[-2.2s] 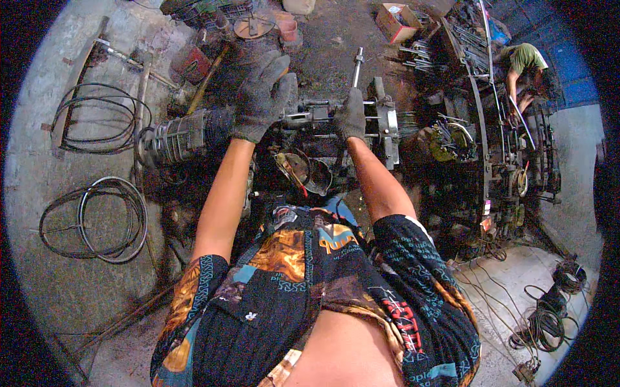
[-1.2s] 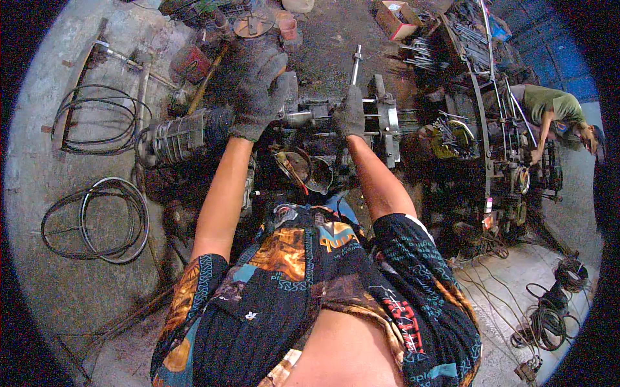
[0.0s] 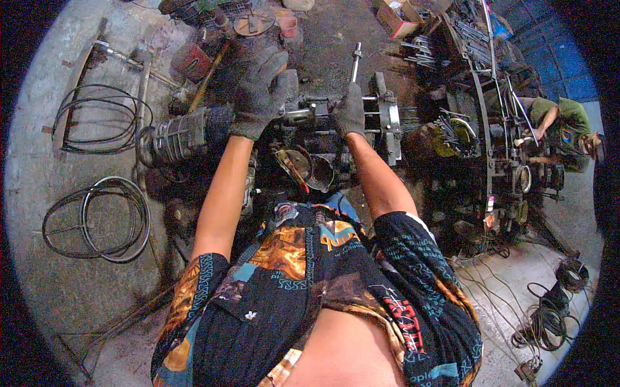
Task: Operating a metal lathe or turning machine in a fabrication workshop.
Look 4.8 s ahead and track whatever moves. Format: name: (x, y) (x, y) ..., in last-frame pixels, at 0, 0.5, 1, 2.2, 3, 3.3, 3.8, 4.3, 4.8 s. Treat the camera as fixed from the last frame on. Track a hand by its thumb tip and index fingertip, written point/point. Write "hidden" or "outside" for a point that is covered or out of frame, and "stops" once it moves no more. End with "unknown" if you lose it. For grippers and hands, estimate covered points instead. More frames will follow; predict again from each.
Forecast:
machine lever with brown knob: (272, 80) (274, 80) (275, 78) (220, 101) (295, 132) (288, 134) (285, 131) stops
left hand: (283, 74)/(285, 56) (285, 73)/(286, 57) (287, 73)/(288, 56) (205, 86)/(206, 92) (295, 131)/(301, 129) (283, 132)/(293, 125) (274, 133)/(280, 120) (279, 129)/(284, 115) (283, 134)/(282, 116)
right hand: (341, 95)/(347, 92) (338, 101)/(348, 86) (334, 100)/(350, 84) (337, 98)/(343, 89) (334, 106)/(346, 86) (332, 109)/(349, 81) (334, 109)/(346, 85) (341, 113)/(351, 91) (337, 130)/(351, 105)

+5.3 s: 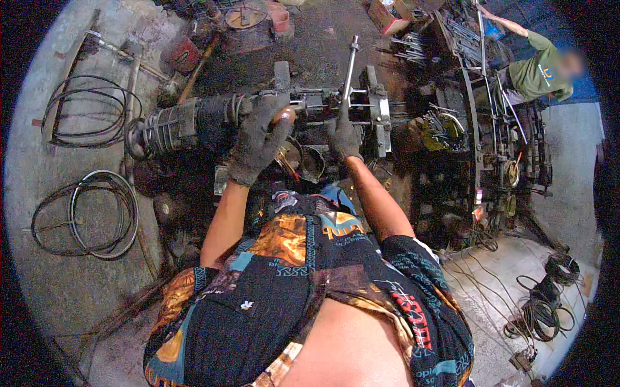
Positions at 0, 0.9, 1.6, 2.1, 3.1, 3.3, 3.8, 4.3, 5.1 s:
steel vise handle bar: (349, 74) (355, 73) (357, 72) stops
machine lever with brown knob: (285, 115) (276, 115) (277, 113) (277, 113) (275, 115) stops
left hand: (290, 119)/(287, 100) (279, 118)/(275, 103) (278, 117)/(274, 102) (278, 116)/(276, 102) (275, 121)/(271, 104) stops
right hand: (331, 121)/(346, 102) (338, 116)/(353, 97) (342, 115)/(356, 95) (342, 115)/(358, 94) (344, 117)/(358, 96) stops

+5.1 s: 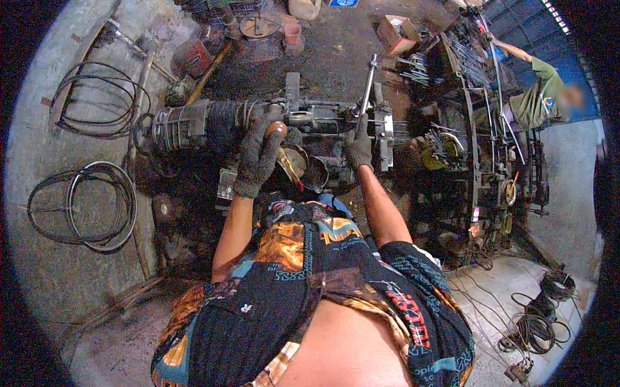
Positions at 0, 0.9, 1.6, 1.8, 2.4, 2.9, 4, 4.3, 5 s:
steel vise handle bar: (367, 89) (374, 90) (369, 88) (370, 91) (372, 94) (370, 96) (365, 99) (363, 101) (379, 109)
machine lever with brown knob: (277, 127) (272, 130) (216, 101) (228, 89) (284, 72) (291, 67) (282, 75) (282, 75) (273, 71)
small white switch lever: hidden hidden hidden hidden hidden hidden (236, 206) (237, 205) (252, 200)
left hand: (278, 131)/(276, 113) (278, 133)/(274, 118) (195, 78)/(189, 80) (211, 54)/(208, 54) (295, 36)/(291, 53) (294, 47)/(290, 61) (262, 207)/(259, 197) (263, 215)/(261, 204) (323, 35)/(317, 30)
right hand: (351, 133)/(366, 114) (359, 132)/(371, 117) (352, 132)/(364, 119) (352, 139)/(365, 126) (350, 135)/(364, 123) (351, 137)/(367, 122) (356, 143)/(371, 128) (354, 139)/(371, 125) (304, 140)/(314, 131)

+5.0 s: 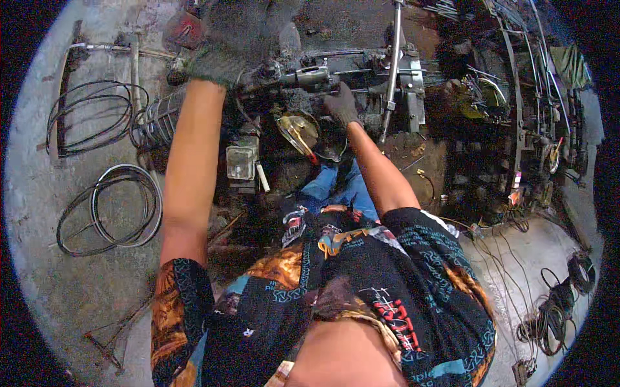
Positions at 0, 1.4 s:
steel vise handle bar: (394, 63) (378, 48)
machine lever with brown knob: (242, 39) (227, 24)
right hand: (315, 97)/(324, 84) (404, 98)/(408, 100)

